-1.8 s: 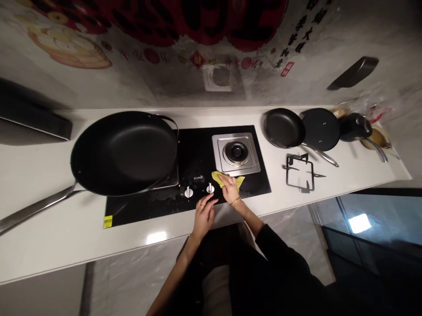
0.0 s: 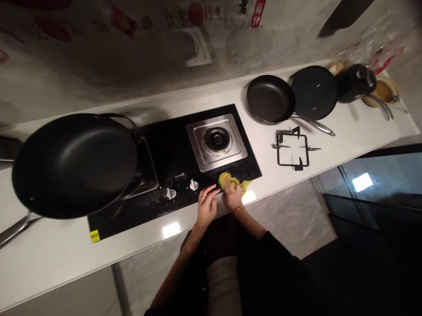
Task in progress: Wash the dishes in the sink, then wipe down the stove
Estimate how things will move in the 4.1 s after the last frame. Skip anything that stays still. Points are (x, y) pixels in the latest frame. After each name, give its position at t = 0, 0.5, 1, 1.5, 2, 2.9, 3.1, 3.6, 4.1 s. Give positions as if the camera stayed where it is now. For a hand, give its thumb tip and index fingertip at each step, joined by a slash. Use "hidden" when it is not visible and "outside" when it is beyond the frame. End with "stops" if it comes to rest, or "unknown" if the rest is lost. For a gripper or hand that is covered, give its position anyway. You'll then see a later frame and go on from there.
yellow cleaning cloth: (231, 183) (250, 162) (241, 124) (256, 161) (241, 123) (231, 108) (230, 111) (232, 116) (234, 116)
left hand: (213, 197)/(220, 191) (211, 197)/(218, 190) (219, 192)/(222, 184) (230, 177)/(234, 170) (228, 185)/(232, 179) (228, 189)/(232, 181) (227, 190)/(230, 183) (291, 161)/(288, 160) (326, 198)/(323, 194)
right hand: (229, 190)/(225, 180) (250, 168)/(244, 159) (245, 127)/(238, 121) (261, 164)/(253, 157) (239, 129)/(233, 121) (234, 111)/(228, 100) (229, 116)/(224, 109) (232, 122)/(227, 114) (236, 123)/(232, 116)

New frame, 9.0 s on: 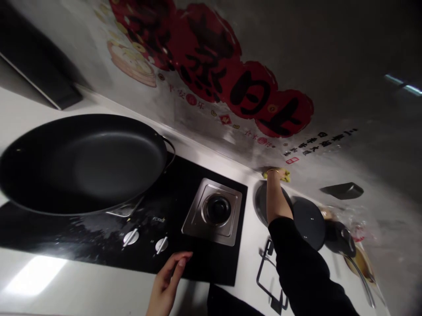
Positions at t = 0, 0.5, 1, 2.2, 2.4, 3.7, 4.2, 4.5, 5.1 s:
yellow cleaning cloth: hidden (200, 173) (180, 188) (180, 223) (184, 245) (163, 263) (186, 254) (234, 271) (221, 273)
left hand: (184, 259)/(189, 255) (177, 266)/(185, 262) (156, 290)/(168, 282) (131, 286)/(145, 283) (132, 290)/(146, 286) (138, 279)/(145, 274) (137, 294)/(145, 288) (156, 290)/(161, 285) (165, 308)/(171, 299)

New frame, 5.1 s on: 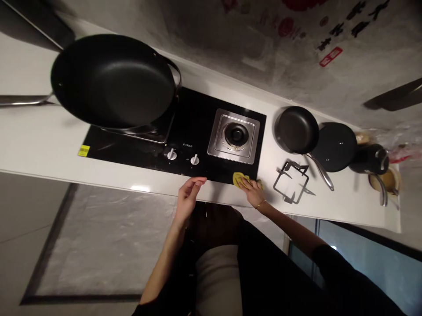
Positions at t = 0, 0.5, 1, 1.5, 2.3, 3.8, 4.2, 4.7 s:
yellow cleaning cloth: (243, 181) (241, 177) (235, 176) (249, 175) (246, 169) (236, 159) (227, 159) (246, 174)
left hand: (201, 180)/(205, 180) (201, 195)/(205, 192) (200, 196)/(204, 193) (209, 195)/(212, 191) (213, 193)/(216, 191) (206, 193)/(210, 191) (201, 195)/(205, 192) (207, 197)/(210, 194)
right hand: (244, 187)/(234, 181) (247, 183)/(233, 180) (240, 182)/(228, 178) (255, 182)/(250, 177) (245, 175)/(239, 169) (234, 165)/(225, 161) (220, 162)/(212, 158) (244, 178)/(243, 169)

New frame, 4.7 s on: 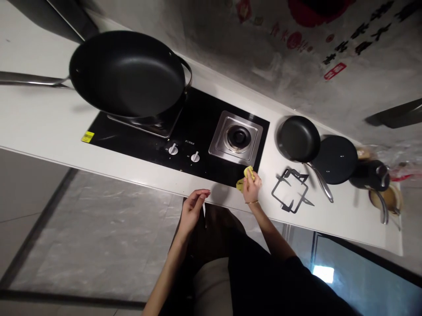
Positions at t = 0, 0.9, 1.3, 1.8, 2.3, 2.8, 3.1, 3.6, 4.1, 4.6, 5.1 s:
yellow cleaning cloth: (246, 177) (241, 188) (239, 190) (219, 178) (244, 177) (243, 187) (224, 171) (220, 166) (219, 165) (215, 165) (247, 174)
left hand: (205, 194)/(208, 192) (210, 194)/(212, 193) (209, 193)/(213, 191) (202, 190)/(206, 188) (207, 188)/(210, 186) (213, 189)/(215, 188) (215, 189)/(217, 188) (208, 191)/(211, 190) (209, 191)/(212, 190) (207, 193)/(210, 191) (202, 190)/(205, 189)
right hand: (244, 181)/(243, 172) (240, 193)/(234, 186) (240, 195)/(232, 190) (221, 184)/(212, 178) (239, 184)/(243, 173) (244, 193)/(236, 184) (231, 177)/(222, 171) (228, 170)/(220, 164) (225, 172)/(218, 166) (221, 171)/(213, 165) (245, 179)/(246, 168)

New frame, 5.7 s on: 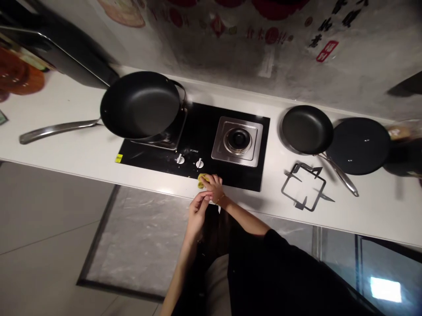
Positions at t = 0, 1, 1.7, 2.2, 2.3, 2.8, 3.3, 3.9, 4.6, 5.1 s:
yellow cleaning cloth: (203, 180) (196, 174) (232, 181) (218, 165) (207, 166) (223, 166) (244, 170) (238, 168) (223, 165) (234, 166)
left hand: (210, 195)/(213, 193) (159, 186)/(167, 186) (176, 189)/(182, 191) (184, 190)/(189, 192) (186, 190)/(191, 192) (183, 186)/(188, 188) (182, 185)/(187, 187) (180, 188)/(185, 190) (181, 185)/(186, 187) (194, 182)/(199, 183)
right hand: (207, 184)/(202, 175) (200, 182)/(198, 170) (230, 187)/(232, 181) (217, 173)/(220, 163) (209, 174)/(209, 163) (224, 172)/(224, 162) (244, 173)/(241, 166) (237, 171)/(233, 165) (226, 168)/(221, 162) (236, 170)/(230, 164)

